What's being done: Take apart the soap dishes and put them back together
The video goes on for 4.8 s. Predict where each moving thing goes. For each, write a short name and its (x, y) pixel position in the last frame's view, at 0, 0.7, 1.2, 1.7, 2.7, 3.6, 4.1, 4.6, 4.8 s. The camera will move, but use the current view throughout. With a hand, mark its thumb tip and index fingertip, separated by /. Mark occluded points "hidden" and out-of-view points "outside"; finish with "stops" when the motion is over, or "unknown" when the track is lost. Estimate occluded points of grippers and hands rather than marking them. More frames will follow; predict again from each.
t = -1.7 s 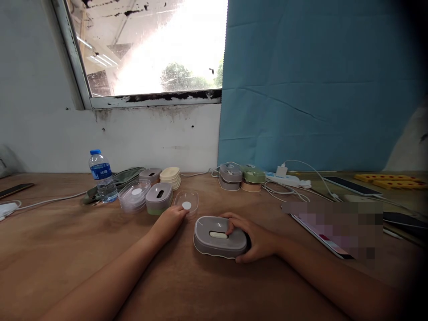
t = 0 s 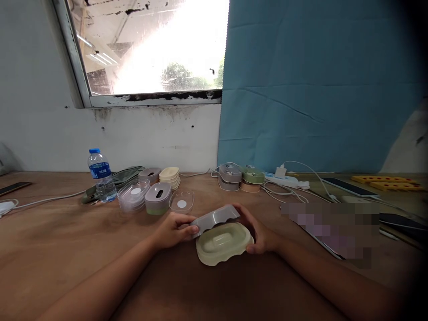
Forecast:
gray slotted soap dish shell: (215, 218) (197, 175) (197, 181) (194, 181) (187, 181) stops
cream soap dish tray: (223, 243) (239, 196) (235, 196) (231, 196) (207, 184) stops
left hand: (199, 229)/(202, 230) (188, 167)/(190, 173) (201, 183)/(197, 183) unknown
right hand: (252, 252)/(229, 207) (259, 191)/(245, 190) (248, 197)/(245, 200) (239, 204)/(242, 206) (203, 192)/(206, 189) (201, 189)/(201, 183) (226, 180)/(228, 167) (228, 181)/(228, 168) (227, 177)/(229, 166)

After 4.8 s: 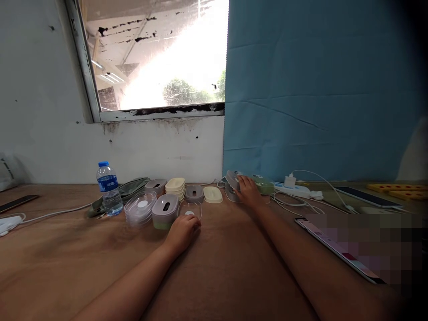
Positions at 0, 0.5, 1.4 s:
gray soap dish with clear lid: (235, 182) (235, 216) (232, 254)
left hand: (196, 226)/(201, 228) (206, 235)/(212, 217) (213, 254)/(218, 233)
right hand: (236, 188)/(236, 176) (253, 237)/(245, 214) (260, 276)/(240, 234)

